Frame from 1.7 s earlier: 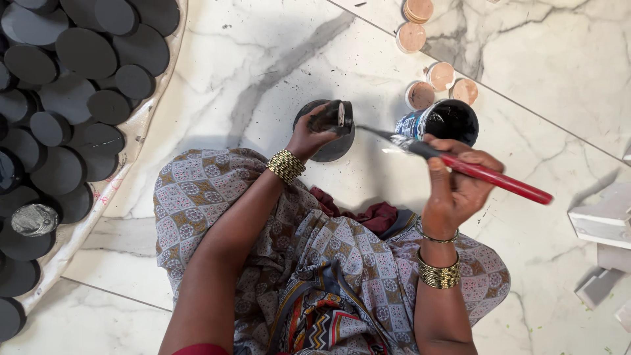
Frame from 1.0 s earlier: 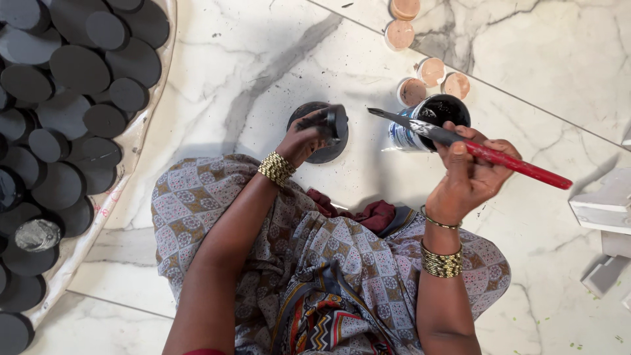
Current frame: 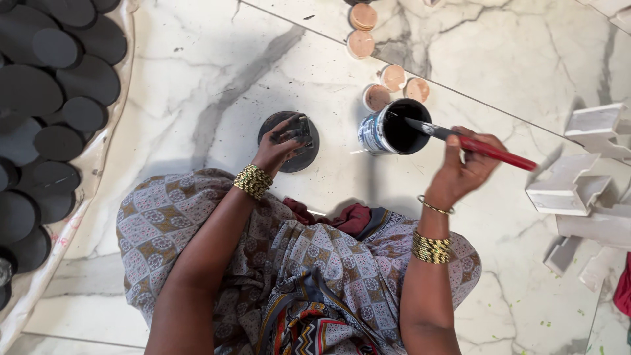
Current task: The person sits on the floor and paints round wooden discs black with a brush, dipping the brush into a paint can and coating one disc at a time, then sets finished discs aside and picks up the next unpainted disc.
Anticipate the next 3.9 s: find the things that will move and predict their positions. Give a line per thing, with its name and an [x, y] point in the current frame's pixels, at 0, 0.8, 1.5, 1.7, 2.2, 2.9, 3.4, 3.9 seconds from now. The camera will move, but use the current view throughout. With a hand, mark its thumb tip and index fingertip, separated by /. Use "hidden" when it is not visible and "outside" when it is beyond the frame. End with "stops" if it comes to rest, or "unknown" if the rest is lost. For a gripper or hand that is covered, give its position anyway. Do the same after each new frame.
red-handled paintbrush: [463, 142] [480, 148] [399, 157] [401, 161] [388, 168] [406, 149] [405, 151] [394, 155]
small stack of black-edged wooden discs: [297, 131] [308, 133] [308, 131] [307, 130] [304, 127] [312, 137] [312, 137] [306, 131]
left hand: [299, 142]/[296, 118] [316, 157]/[305, 109] [314, 155]/[307, 111] [314, 153]/[305, 110] [315, 149]/[298, 112] [319, 159]/[307, 118] [318, 158]/[308, 118] [315, 154]/[302, 113]
right hand: [455, 133]/[483, 135] [496, 144]/[521, 150] [386, 156]/[414, 151] [386, 159]/[415, 153] [373, 165]/[399, 160] [389, 145]/[421, 143] [386, 149]/[421, 145] [377, 154]/[405, 148]

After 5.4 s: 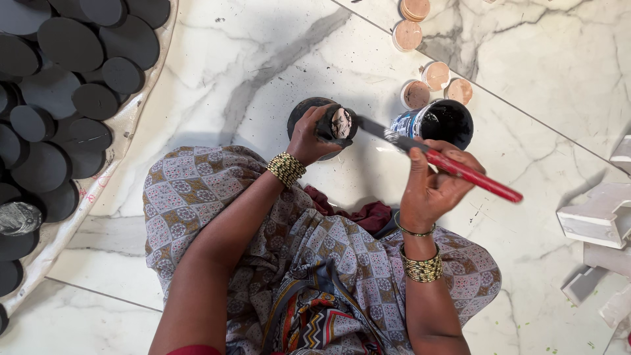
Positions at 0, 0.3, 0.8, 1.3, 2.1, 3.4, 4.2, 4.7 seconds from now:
red-handled paintbrush: [436, 158] [438, 156] [432, 154] [422, 160] [437, 163] [424, 164] [433, 168] [507, 163]
right hand: [416, 149]/[453, 152] [420, 147]/[457, 150] [415, 147]/[449, 145] [403, 158]/[432, 153] [410, 156]/[441, 155] [404, 159]/[433, 158] [413, 161]/[445, 159] [496, 152]/[524, 160]

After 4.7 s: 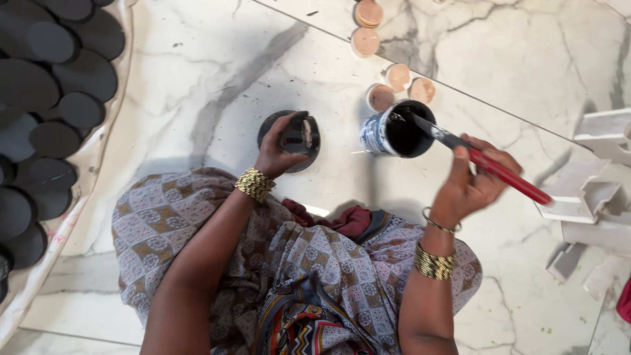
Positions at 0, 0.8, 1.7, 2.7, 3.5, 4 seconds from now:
red-handled paintbrush: [473, 155] [499, 159] [420, 164] [429, 153] [419, 152] [416, 156]
small stack of black-edged wooden discs: [299, 134] [306, 135] [313, 136] [315, 144] [310, 132] [310, 131]
left hand: [307, 158]/[301, 113] [311, 160]/[307, 114] [318, 159]/[315, 114] [315, 164]/[321, 122] [294, 141]/[312, 125] [293, 137]/[308, 120]
right hand: [462, 145]/[488, 150] [497, 151]/[529, 159] [405, 164]/[436, 160] [412, 148]/[446, 149] [420, 151]/[450, 150] [409, 156]/[441, 153]

